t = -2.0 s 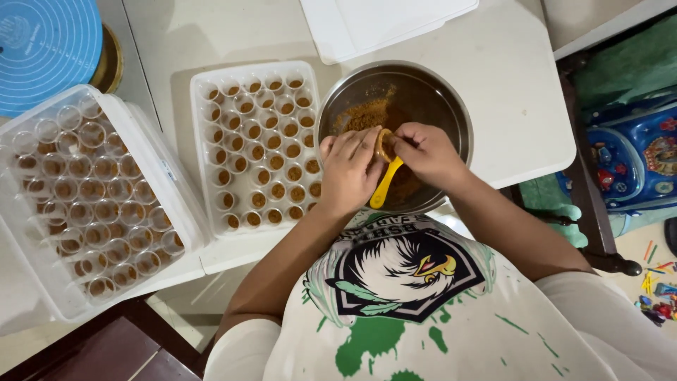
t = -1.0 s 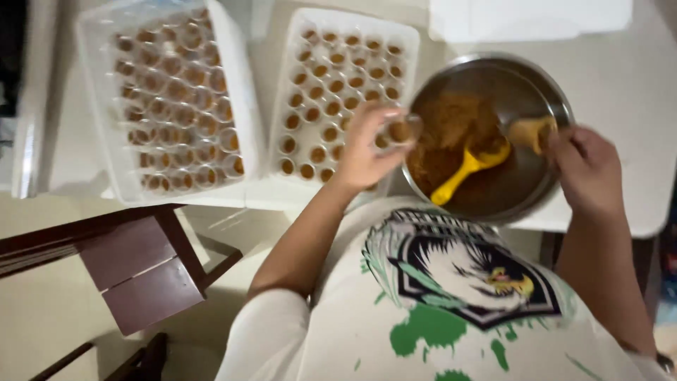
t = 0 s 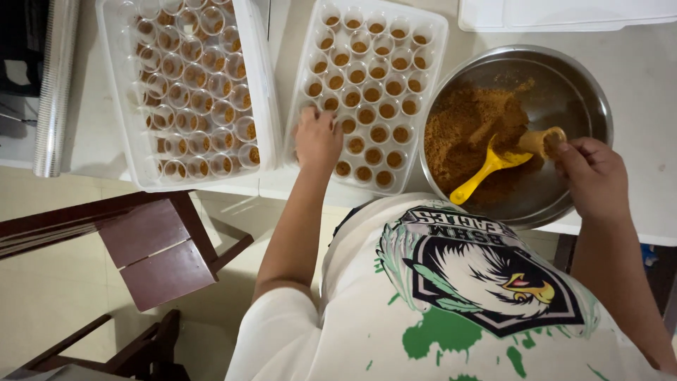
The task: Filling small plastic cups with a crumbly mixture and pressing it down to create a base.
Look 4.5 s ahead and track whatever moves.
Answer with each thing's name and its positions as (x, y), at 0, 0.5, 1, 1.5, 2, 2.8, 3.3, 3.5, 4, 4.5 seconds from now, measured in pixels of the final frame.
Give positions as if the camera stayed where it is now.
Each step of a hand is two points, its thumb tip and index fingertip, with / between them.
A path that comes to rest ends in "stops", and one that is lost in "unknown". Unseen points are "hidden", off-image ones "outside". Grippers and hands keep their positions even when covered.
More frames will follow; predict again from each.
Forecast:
crumb-coated plastic cup: (543, 142) (543, 140) (514, 108) (511, 115) (523, 122) (533, 122) (529, 122) (540, 120) (554, 119) (493, 146)
small clear plastic cup: (348, 125) (347, 116) (487, 145) (494, 141) (507, 147) (507, 142) (514, 149) (509, 144) (501, 134) (489, 143)
left hand: (337, 123)/(333, 114) (355, 117)/(348, 117) (478, 145)/(467, 146) (488, 163)/(478, 125) (499, 165)/(501, 135) (499, 164)/(499, 135) (505, 170)/(503, 141) (498, 164)/(499, 134) (498, 157)/(503, 125) (490, 161)/(501, 126)
right hand: (564, 146)/(557, 155) (564, 145)/(558, 150) (529, 121)/(518, 135) (525, 128)/(519, 138) (528, 140)/(541, 144) (535, 143)/(546, 149) (537, 143)/(550, 147) (547, 142)/(558, 147) (579, 132)/(574, 146) (508, 147)/(509, 148)

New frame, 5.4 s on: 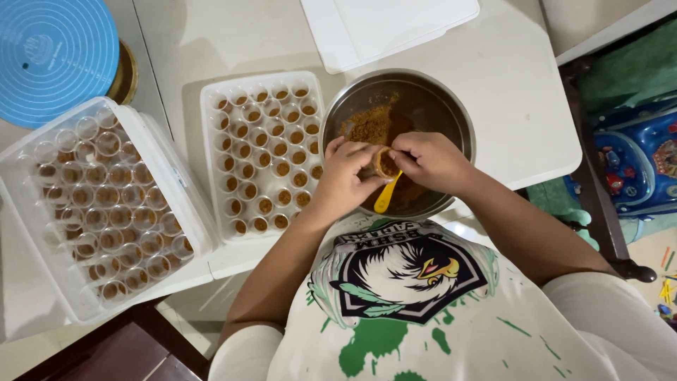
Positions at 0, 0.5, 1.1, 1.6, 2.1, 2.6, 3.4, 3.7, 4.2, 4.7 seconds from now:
crumb-coated plastic cup: (385, 162) (442, 123) (436, 135) (438, 139) (428, 129) (408, 125) (414, 120) (409, 125) (408, 124) (396, 150)
small clear plastic cup: (371, 165) (301, 158) (253, 178) (262, 179) (272, 180) stops
small clear plastic cup: (281, 168) (281, 168) (281, 168) (272, 169) (321, 148) (402, 148) (397, 147) (398, 153) (384, 142) (381, 153)
left hand: (389, 183)/(383, 152) (315, 174)/(301, 150) (283, 191)/(260, 169) (292, 180)/(291, 181) (332, 154)/(318, 137) (412, 165)/(391, 124) (409, 164)/(383, 124) (409, 169)/(386, 132) (393, 153)/(369, 125) (403, 168)/(387, 135)
right hand: (393, 158)/(398, 158) (458, 124)/(455, 130) (453, 133)/(452, 141) (456, 135)/(453, 144) (443, 131)/(446, 138) (425, 133)/(432, 136) (427, 134)/(436, 138) (420, 138)/(430, 141) (432, 124)/(433, 133) (406, 146)/(409, 145)

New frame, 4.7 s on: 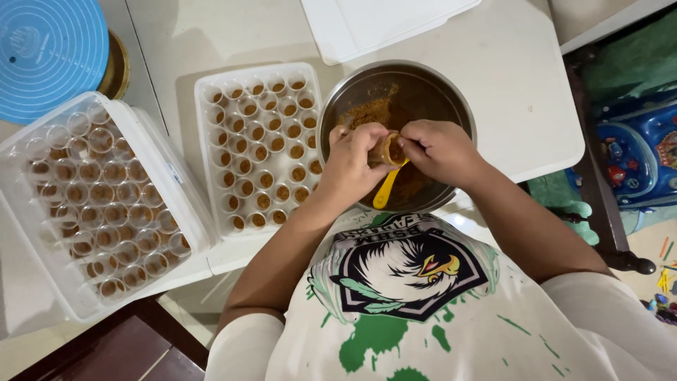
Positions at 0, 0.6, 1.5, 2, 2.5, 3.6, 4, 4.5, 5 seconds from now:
crumb-coated plastic cup: (390, 149) (384, 157) (393, 119) (382, 123) (380, 140) hidden hidden (362, 139) (390, 123)
small clear plastic cup: (376, 152) (368, 158) (278, 163) (272, 170) hidden hidden hidden hidden (277, 163)
small clear plastic cup: (296, 151) (296, 151) (296, 151) (296, 151) (296, 151) (295, 143) (292, 143) (291, 143) (328, 141)
left hand: (397, 168)/(381, 134) (390, 179)/(368, 140) (290, 175)/(281, 152) (286, 178)/(273, 157) (292, 162)/(290, 155) (298, 154)/(299, 153) (301, 152)/(297, 144) (301, 151)/(295, 147) (342, 149)/(313, 115)
right hand: (401, 145)/(404, 144) (398, 150)/(400, 150) (398, 114)/(406, 116) (384, 128)/(388, 130) (386, 141)/(391, 142) (385, 128)/(390, 130) (370, 125)/(373, 129) (370, 139)/(376, 139) (403, 121)/(406, 124)

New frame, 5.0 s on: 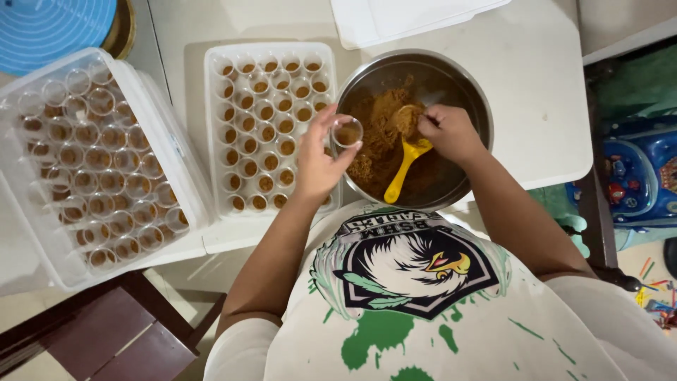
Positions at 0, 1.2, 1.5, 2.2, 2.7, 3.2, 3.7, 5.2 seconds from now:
crumb-coated plastic cup: (408, 120) (431, 107) (427, 110) (426, 112) (428, 112) (444, 106) (445, 100) (439, 112)
small clear plastic cup: (346, 132) (436, 144) (434, 145) (434, 147) (434, 146) (432, 144) (433, 137) (447, 142)
left hand: (359, 142)/(334, 103) (419, 163)/(398, 120) (419, 163)/(397, 120) (417, 163)/(394, 122) (417, 163)/(393, 122) (407, 155)/(387, 123) (412, 155)/(389, 115) (419, 162)/(392, 127)
right hand: (422, 119)/(424, 123) (445, 120)/(448, 130) (440, 123)/(444, 129) (437, 125)/(446, 133) (439, 125)/(447, 132) (460, 120)/(461, 134) (461, 110)/(462, 123) (449, 124)/(459, 136)

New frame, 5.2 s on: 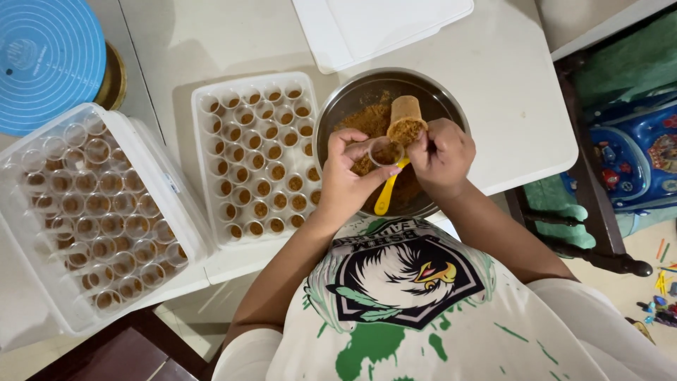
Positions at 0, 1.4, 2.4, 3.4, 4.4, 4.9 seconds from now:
crumb-coated plastic cup: (406, 120) (448, 115) (383, 152) (431, 119) (437, 129) (420, 125)
small clear plastic cup: (385, 151) (365, 127) (366, 157) (289, 159) hidden hidden
left hand: (394, 169)/(363, 138) (373, 142)/(348, 112) (388, 171)/(366, 141) (308, 168)/(294, 160) (310, 154)/(310, 156) (332, 148)/(312, 121)
right hand: (417, 130)/(428, 140) (465, 121)/(460, 134) (397, 152)/(401, 157) (451, 120)/(448, 132) (455, 128)/(451, 141) (435, 128)/(435, 133)

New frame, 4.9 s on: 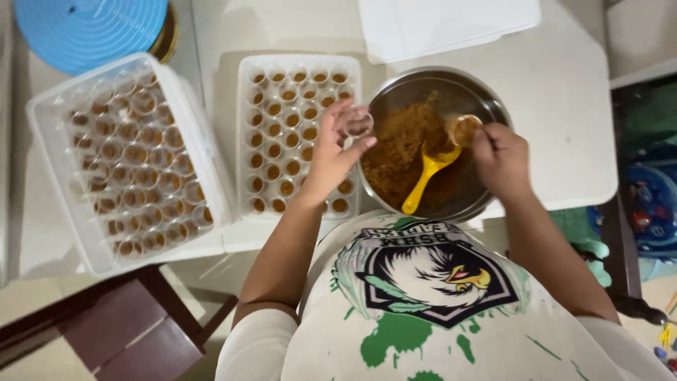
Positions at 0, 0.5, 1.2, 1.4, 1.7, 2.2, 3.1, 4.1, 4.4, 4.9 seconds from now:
crumb-coated plastic cup: (463, 129) (449, 119) (452, 123) (455, 122) (452, 122) (456, 125) (450, 127) (428, 155) (428, 155) (427, 146)
small clear plastic cup: (358, 124) (441, 147) (442, 154) (439, 151) (438, 152) (440, 154) (441, 156) (423, 157) stops
left hand: (371, 139)/(356, 108) (439, 171)/(427, 118) (441, 173)/(427, 121) (439, 172)/(425, 122) (437, 171)/(423, 121) (438, 174)/(426, 123) (441, 174)/(425, 124) (432, 177)/(433, 128) (434, 176)/(430, 131) (434, 164)/(419, 127)
right hand: (478, 134)/(477, 140) (462, 134)/(468, 139) (465, 136)/(472, 145) (466, 137)/(474, 143) (466, 136)/(472, 143) (469, 140)/(477, 145) (461, 141)/(471, 149) (443, 157)/(451, 164) (442, 155)/(449, 158) (445, 149)/(442, 158)

